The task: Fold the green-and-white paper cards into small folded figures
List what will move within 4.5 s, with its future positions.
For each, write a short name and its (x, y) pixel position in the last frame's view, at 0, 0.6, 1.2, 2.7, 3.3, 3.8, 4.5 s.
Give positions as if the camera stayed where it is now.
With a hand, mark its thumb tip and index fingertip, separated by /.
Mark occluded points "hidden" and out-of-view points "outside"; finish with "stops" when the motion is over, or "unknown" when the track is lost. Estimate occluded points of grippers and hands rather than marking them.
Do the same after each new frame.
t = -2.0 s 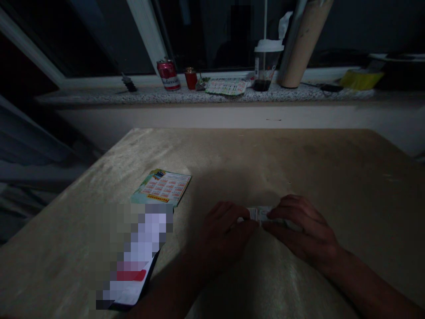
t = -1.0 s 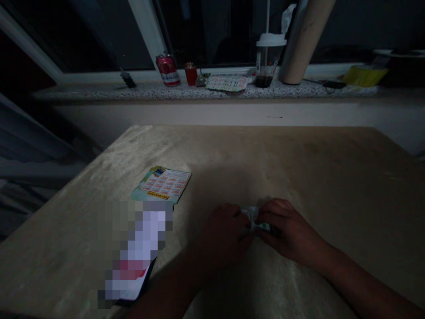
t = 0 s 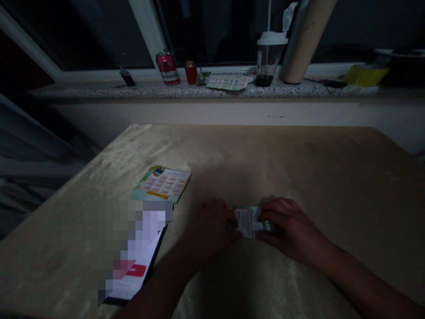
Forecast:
small green-and-white paper card: (251, 222) (253, 225) (256, 225) (253, 217) (258, 224) (257, 252) (261, 258)
left hand: (239, 233)/(236, 228) (229, 234)/(232, 227) (249, 239)/(253, 207) (256, 218)/(253, 210) (259, 227)/(257, 217) (264, 243)/(259, 231) (258, 234)/(256, 228)
right hand: (262, 233)/(258, 223) (280, 233)/(271, 207) (270, 238)/(265, 215) (274, 221)/(269, 214) (280, 236)/(273, 232) (273, 258)/(272, 263) (280, 260)/(272, 257)

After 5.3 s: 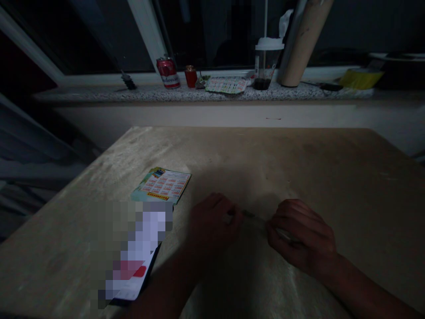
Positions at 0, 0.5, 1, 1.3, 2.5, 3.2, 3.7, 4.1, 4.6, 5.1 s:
small green-and-white paper card: (256, 222) (261, 216) (262, 217) (270, 233) (276, 215) (265, 225) (264, 232) stops
left hand: (236, 208)/(234, 221) (252, 220)/(251, 228) (243, 213)/(246, 216) (252, 233)/(257, 221) (252, 231)/(256, 223) (257, 230)/(258, 227) (257, 231)/(257, 228) (256, 231)/(255, 230) (255, 228)/(254, 229) (252, 224)/(252, 225)
right hand: (269, 227)/(269, 230) (277, 212)/(280, 217) (275, 211)/(273, 212) (276, 217)/(273, 219) (282, 213)/(276, 218) (278, 212)/(271, 209) (277, 232)/(271, 227) (276, 230)/(270, 228) (275, 228)/(271, 226) (273, 225)/(271, 227)

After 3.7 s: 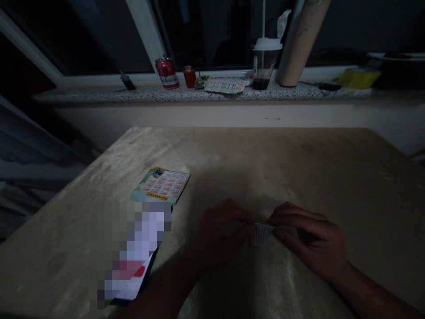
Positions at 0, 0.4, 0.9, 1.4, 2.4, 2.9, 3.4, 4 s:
left hand: (255, 230)/(255, 227) (254, 230)/(253, 229) (253, 228)/(252, 228) (250, 224)/(250, 225) (253, 224)/(254, 226) (257, 228)/(257, 229) (254, 224)/(254, 227) (251, 221)/(248, 225)
right hand: (274, 231)/(268, 227) (274, 229)/(268, 227) (273, 227)/(269, 226) (271, 224)/(269, 227) (272, 225)/(270, 226) (269, 228)/(268, 230) (268, 226)/(269, 230) (266, 222)/(272, 241)

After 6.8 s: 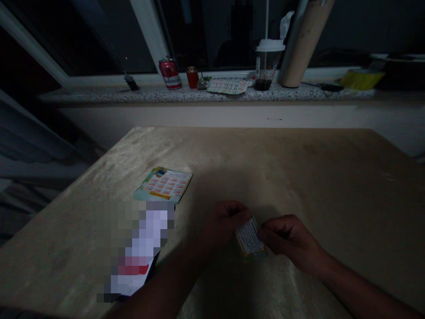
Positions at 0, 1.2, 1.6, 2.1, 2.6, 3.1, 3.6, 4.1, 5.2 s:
small green-and-white paper card: (250, 237) (250, 232) (244, 218) (260, 219) (262, 219) (261, 228) (264, 236) (265, 236) (259, 224)
left hand: (254, 214)/(249, 221) (251, 208)/(247, 217) (239, 198)/(238, 205) (246, 210)/(245, 214) (253, 222)/(253, 224) (254, 224)/(254, 226) (253, 229)/(256, 233) (256, 230)/(258, 239) (246, 216)/(245, 216)
right hand: (258, 232)/(273, 253) (262, 235)/(285, 250) (264, 227)/(275, 242) (274, 212)/(274, 217) (267, 220)/(266, 221) (266, 222)/(267, 223) (264, 226)/(263, 226) (266, 226)/(264, 230) (274, 217)/(270, 221)

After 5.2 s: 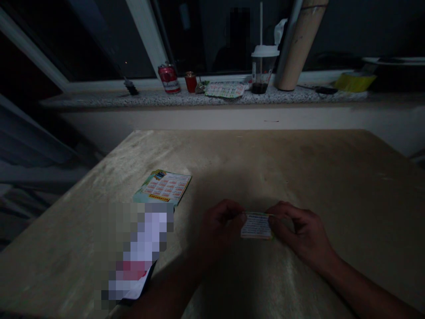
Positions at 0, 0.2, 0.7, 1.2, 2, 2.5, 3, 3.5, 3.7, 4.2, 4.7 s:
small green-and-white paper card: (256, 225) (257, 223) (255, 227) (258, 226) (259, 214) (258, 233) (258, 233) (258, 233) (258, 233) (259, 229) (259, 229)
left hand: (244, 218)/(243, 217) (246, 215)/(245, 211) (247, 215)/(245, 220) (255, 245)/(251, 209) (236, 216)/(242, 193) (246, 245)/(254, 242) (245, 254)/(256, 246) (247, 255)/(254, 249) (247, 255)/(254, 248) (251, 244)/(256, 243) (250, 232)/(248, 234)
right hand: (271, 217)/(267, 222) (270, 216)/(267, 219) (266, 221)/(265, 226) (266, 216)/(264, 213) (273, 212)/(273, 192) (266, 226)/(260, 224) (270, 240)/(260, 229) stops

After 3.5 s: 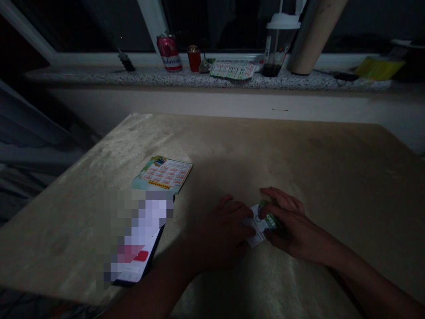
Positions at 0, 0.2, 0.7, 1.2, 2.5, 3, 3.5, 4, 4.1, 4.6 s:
left hand: (248, 244)/(255, 239) (247, 244)/(254, 238) (253, 234)/(257, 234) (251, 223)/(249, 225) (249, 221)/(244, 224) stops
right hand: (271, 231)/(263, 221) (271, 231)/(263, 221) (270, 232)/(263, 221) (270, 231)/(263, 221) (271, 231)/(263, 220) (271, 232)/(263, 221) (270, 231)/(262, 221) (270, 231)/(262, 221) (270, 231)/(263, 222) (268, 234)/(254, 219)

